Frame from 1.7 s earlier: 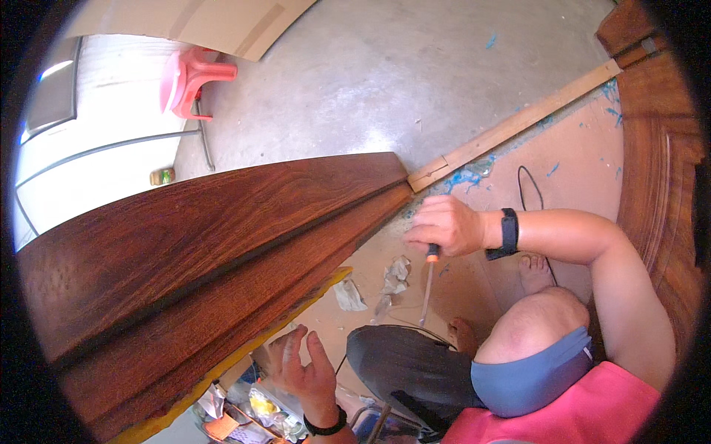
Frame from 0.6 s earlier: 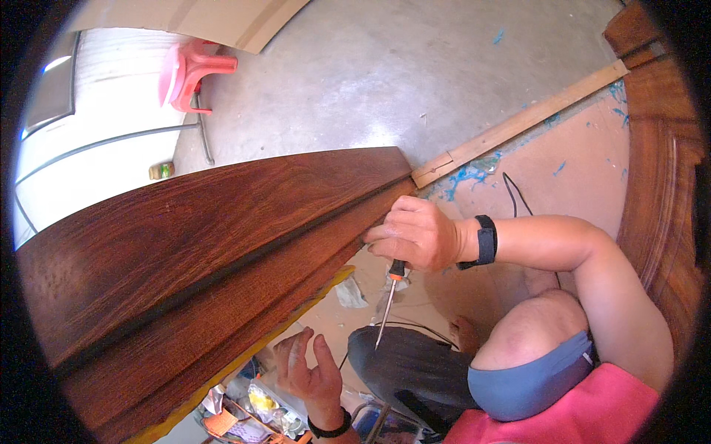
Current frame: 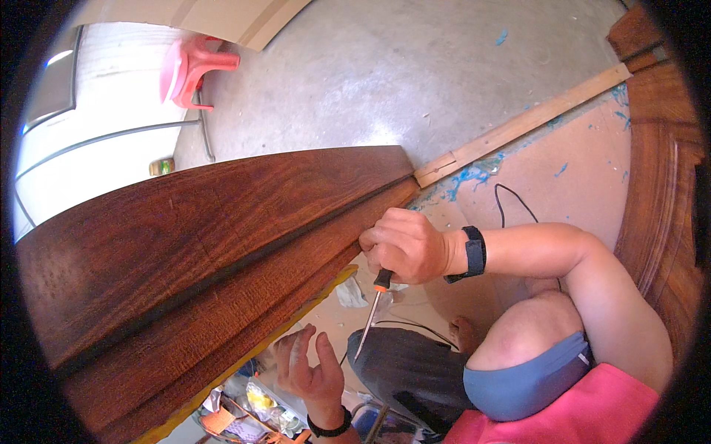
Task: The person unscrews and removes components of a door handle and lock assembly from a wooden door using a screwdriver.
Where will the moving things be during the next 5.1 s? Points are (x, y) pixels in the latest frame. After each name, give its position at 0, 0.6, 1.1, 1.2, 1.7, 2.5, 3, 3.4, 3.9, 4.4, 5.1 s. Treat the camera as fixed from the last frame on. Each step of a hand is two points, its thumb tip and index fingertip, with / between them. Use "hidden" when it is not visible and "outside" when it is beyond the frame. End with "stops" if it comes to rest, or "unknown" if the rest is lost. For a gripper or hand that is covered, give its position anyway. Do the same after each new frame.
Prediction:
black and orange screwdriver: (379, 292) (394, 279) (382, 282) (378, 280) (375, 280) (383, 283) (380, 282) (386, 283) (382, 288) (388, 291) (389, 280)
left hand: (320, 335)/(309, 329) (340, 317)/(332, 312) (348, 306)/(341, 302) (344, 305)/(334, 299) (335, 310)/(327, 303) (349, 311)/(340, 297) (336, 318)/(330, 309) (338, 315)/(332, 306) (345, 315)/(336, 303) (343, 312)/(333, 299) (358, 309)/(350, 298)
right hand: (377, 266)/(378, 259) (391, 264)/(388, 251) (381, 252)/(371, 242) (377, 253)/(371, 242) (374, 255)/(377, 246) (385, 258)/(369, 245) (378, 257)/(377, 246) (384, 257)/(384, 247) (381, 260)/(373, 253) (384, 266)/(385, 258) (388, 255)/(373, 241)

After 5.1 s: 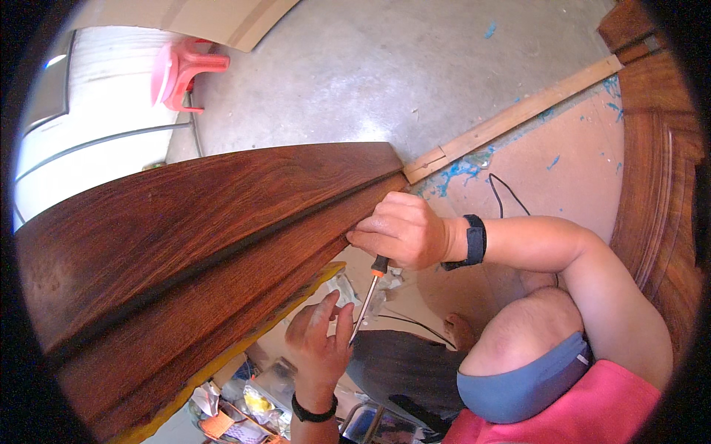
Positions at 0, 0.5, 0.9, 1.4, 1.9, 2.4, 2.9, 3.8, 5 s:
black and orange screwdriver: (377, 276) (385, 265) (420, 235) (386, 260) (382, 268) (387, 266) (384, 264) (391, 262) (378, 276)
left hand: (346, 308)/(337, 296) (344, 311)/(334, 299) (343, 312)/(333, 300) (338, 311)/(328, 298) (338, 311)/(328, 301) (335, 315)/(327, 305) (334, 316)/(324, 304) stops
right hand: (375, 251)/(359, 236) (381, 242)/(378, 231) (421, 220)/(423, 213) (376, 235)/(372, 228) (377, 246)/(375, 236) (380, 244)/(388, 239) (382, 239)/(375, 234) (380, 236)/(392, 232) (372, 249)/(380, 243)

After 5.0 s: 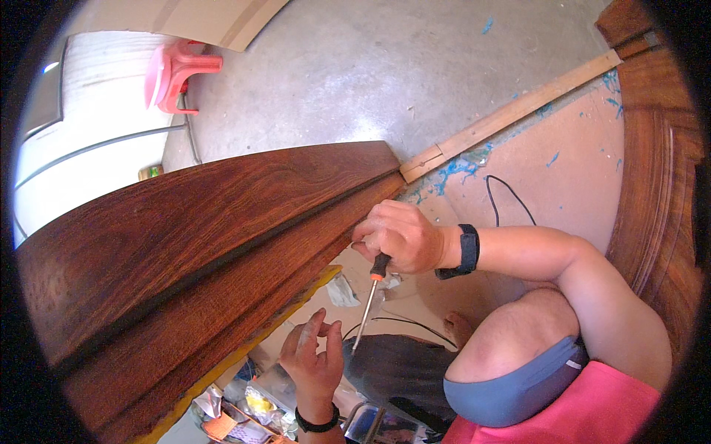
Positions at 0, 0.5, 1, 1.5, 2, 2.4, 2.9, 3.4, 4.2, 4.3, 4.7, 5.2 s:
black and orange screwdriver: (375, 280) (370, 280) (384, 271) (373, 279) (387, 258) (384, 268) (391, 260) (385, 257) (405, 229) (403, 236) (383, 262) (376, 270)
right hand: (369, 252)/(377, 246) (373, 254)/(375, 246) (373, 242)/(383, 239) (372, 253)/(372, 246) (386, 235)/(394, 232) (376, 242)/(378, 236) (381, 238)/(391, 233) (374, 236)/(370, 226) (400, 224)/(403, 209) (396, 231)/(397, 213) (377, 239)/(380, 233) (379, 247)/(379, 238)

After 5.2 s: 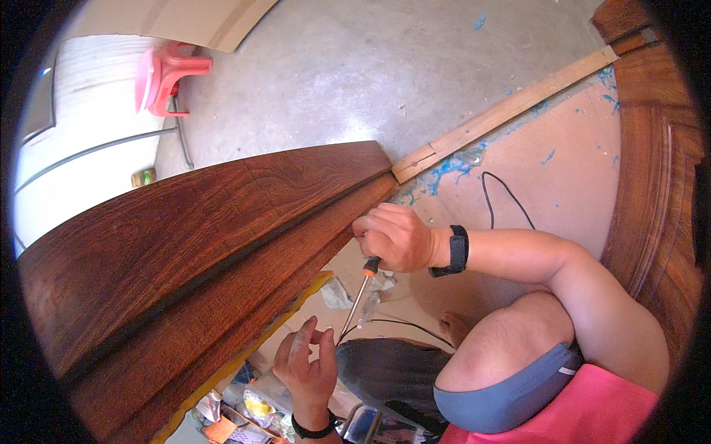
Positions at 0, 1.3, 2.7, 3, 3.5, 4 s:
black and orange screwdriver: (368, 275) (461, 140) (401, 176) (398, 174) (419, 176) (404, 180)
right hand: (371, 252)/(370, 242) (452, 162)/(459, 158) (392, 196)/(395, 187) (393, 193)/(394, 185) (403, 196)/(409, 193) (396, 201)/(394, 193)

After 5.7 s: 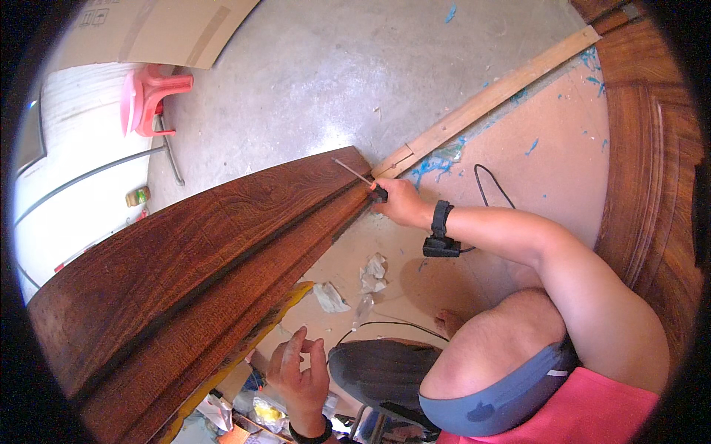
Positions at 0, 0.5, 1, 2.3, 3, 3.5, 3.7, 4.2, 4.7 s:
black and orange screwdriver: (373, 185) (383, 183) (376, 195) (372, 202) (367, 193) (356, 202) (349, 210) (380, 216) (412, 198)
right hand: (374, 207)/(372, 191) (380, 199)/(379, 193) (370, 215)/(380, 213) (363, 225)/(371, 231) (357, 224)/(366, 214) (348, 224)/(355, 212) (344, 228)/(348, 221) (366, 247)/(367, 246) (408, 222)/(404, 217)

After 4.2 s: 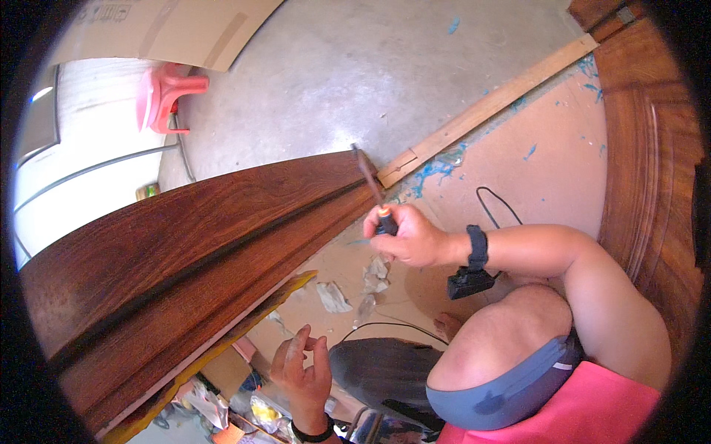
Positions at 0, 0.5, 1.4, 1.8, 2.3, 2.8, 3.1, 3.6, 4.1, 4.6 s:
black and orange screwdriver: (383, 211) (416, 199) (418, 208) (406, 209) (410, 210) (397, 201) (398, 201) (406, 210) (394, 221) (400, 214)
right hand: (370, 240)/(370, 239) (411, 221)/(408, 217) (413, 224)/(420, 217) (411, 219)/(419, 224) (418, 222)/(421, 224) (402, 217)/(402, 215) (409, 220)/(404, 209) (414, 218)/(408, 212) (388, 217)/(391, 226) (403, 225)/(406, 228)

